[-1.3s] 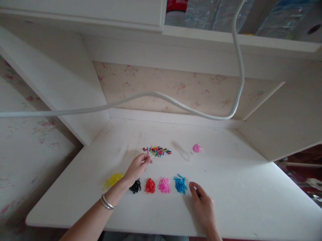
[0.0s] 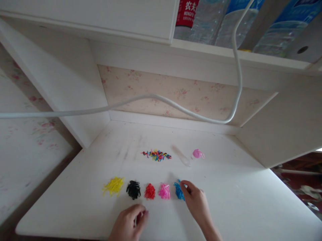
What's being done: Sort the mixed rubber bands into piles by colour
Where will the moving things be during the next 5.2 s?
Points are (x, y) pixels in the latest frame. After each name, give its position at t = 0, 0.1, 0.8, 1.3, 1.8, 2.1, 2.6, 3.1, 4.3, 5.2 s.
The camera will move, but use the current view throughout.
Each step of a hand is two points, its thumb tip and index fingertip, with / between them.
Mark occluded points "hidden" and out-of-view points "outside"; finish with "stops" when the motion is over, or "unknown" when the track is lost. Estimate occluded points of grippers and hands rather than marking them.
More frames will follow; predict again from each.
pink rubber band: hidden hidden (148, 155) (161, 171) hidden hidden hidden hidden hidden hidden
pink rubber band: hidden hidden hidden hidden hidden hidden (153, 148) (148, 145) (149, 188) hidden
left hand: (147, 214)/(145, 223) (139, 212)/(133, 226) (125, 204)/(118, 218) (126, 204)/(120, 218) (135, 199)/(131, 209) (147, 166)/(146, 169) (149, 151)/(152, 154) (144, 148)/(147, 149) (149, 191)/(151, 189) (137, 203)/(140, 202)
right hand: (181, 184)/(178, 186) (169, 178)/(166, 180) (148, 156)/(149, 160) (162, 170)/(161, 175) (175, 186)/(172, 187) (194, 199)/(192, 197) (195, 202)/(191, 200) (194, 204)/(190, 201) (196, 204)/(193, 200) (154, 152)/(154, 153)

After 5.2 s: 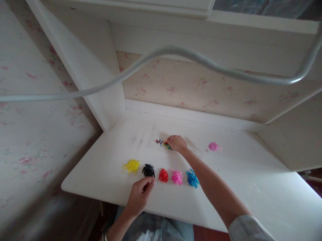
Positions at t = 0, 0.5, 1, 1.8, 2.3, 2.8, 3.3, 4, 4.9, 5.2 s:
pink rubber band: (168, 141) (164, 139) (176, 155) hidden hidden hidden hidden hidden hidden hidden
pink rubber band: hidden hidden hidden hidden hidden (171, 144) (173, 144) (176, 171) hidden hidden
left hand: (154, 182)/(156, 182) (153, 180)/(156, 182) (155, 181)/(157, 181) (168, 165)/(169, 167) (175, 144)/(174, 144) (174, 144)/(172, 144) (174, 144)/(174, 145) (176, 168)/(174, 172) (152, 183)/(144, 194) (151, 184)/(144, 196)
right hand: (169, 140)/(168, 141) (165, 139)/(165, 139) (178, 154)/(175, 157) (204, 178)/(201, 179) (209, 182)/(205, 183) (209, 183)/(205, 183) (208, 183)/(204, 183) (209, 183)/(205, 183) (207, 180)/(203, 181) (185, 157)/(182, 157)

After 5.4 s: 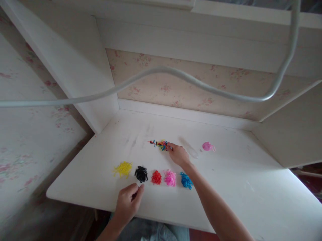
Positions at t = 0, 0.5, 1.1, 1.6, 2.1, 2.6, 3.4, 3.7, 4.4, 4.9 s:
pink rubber band: hidden (164, 144) (169, 147) (175, 176) (174, 177) hidden hidden hidden hidden hidden
pink rubber band: hidden hidden hidden hidden hidden (178, 156) (171, 168) (171, 166) hidden hidden
left hand: (141, 189)/(134, 201) (141, 187)/(134, 199) (142, 188)/(134, 199) (143, 186)/(134, 198) (143, 187)/(134, 200) (143, 189)/(136, 201) (144, 189)/(137, 200) (143, 187)/(136, 198) (168, 151)/(168, 151) (167, 143)/(166, 143)
right hand: (169, 147)/(167, 146) (166, 143)/(164, 143) (171, 146)/(170, 148) (178, 177)/(174, 180) (178, 178)/(174, 179) (179, 157)/(179, 155) (175, 166)/(174, 171) (178, 165)/(177, 170) (214, 193)/(210, 189) (214, 192)/(211, 187)

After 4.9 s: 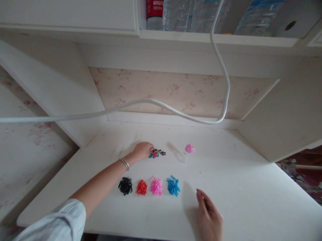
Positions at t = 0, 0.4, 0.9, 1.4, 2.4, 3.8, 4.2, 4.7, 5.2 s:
pink rubber band: hidden (151, 148) (149, 149) (146, 146) (144, 145) (156, 177) (149, 173) (150, 172) hidden
left hand: (153, 150)/(152, 150) (151, 150)/(151, 147) (150, 147)/(150, 149) (147, 145)/(147, 142) (143, 144)/(145, 145) (156, 176)/(157, 177) (149, 173)/(150, 175) (151, 172)/(151, 175) (116, 194)/(120, 190)
right hand: (198, 196)/(197, 192) (198, 195)/(197, 192) (196, 196)/(196, 192) (196, 195)/(196, 192) (194, 194)/(194, 191) (194, 195)/(193, 192) (194, 194)/(193, 192) (193, 195)/(193, 192) (168, 199)/(166, 190)

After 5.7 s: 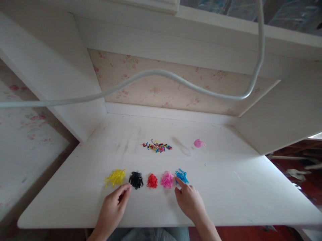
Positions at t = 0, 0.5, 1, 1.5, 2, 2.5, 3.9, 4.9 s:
pink rubber band: hidden hidden hidden hidden (159, 152) (164, 151) (168, 173) hidden
right hand: (180, 188)/(175, 178) (181, 181)/(177, 173) (183, 182)/(179, 174) (170, 163)/(168, 165) (160, 151)/(160, 149) (165, 150)/(164, 151) (173, 168)/(170, 169) (164, 148)/(164, 149)

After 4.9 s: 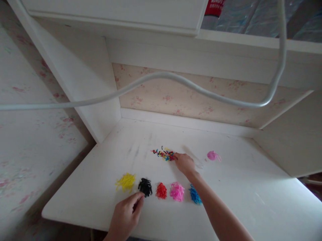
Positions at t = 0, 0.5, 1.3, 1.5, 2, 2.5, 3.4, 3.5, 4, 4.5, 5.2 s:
pink rubber band: (175, 156) (174, 158) (181, 164) (183, 170) (185, 188) (182, 190) hidden hidden hidden hidden hidden
left hand: (143, 201)/(145, 198) (142, 201)/(144, 199) (142, 202)/(145, 198) (142, 202)/(144, 198) (143, 202)/(145, 198) (143, 202)/(145, 198) (169, 168)/(169, 169) (170, 164)/(169, 164) (170, 155)/(168, 156) stops
right hand: (175, 157)/(175, 158) (174, 157)/(174, 159) (182, 163)/(181, 166) (185, 170)/(184, 172) (187, 188)/(185, 194) (185, 191)/(183, 197) (218, 201)/(214, 200) stops

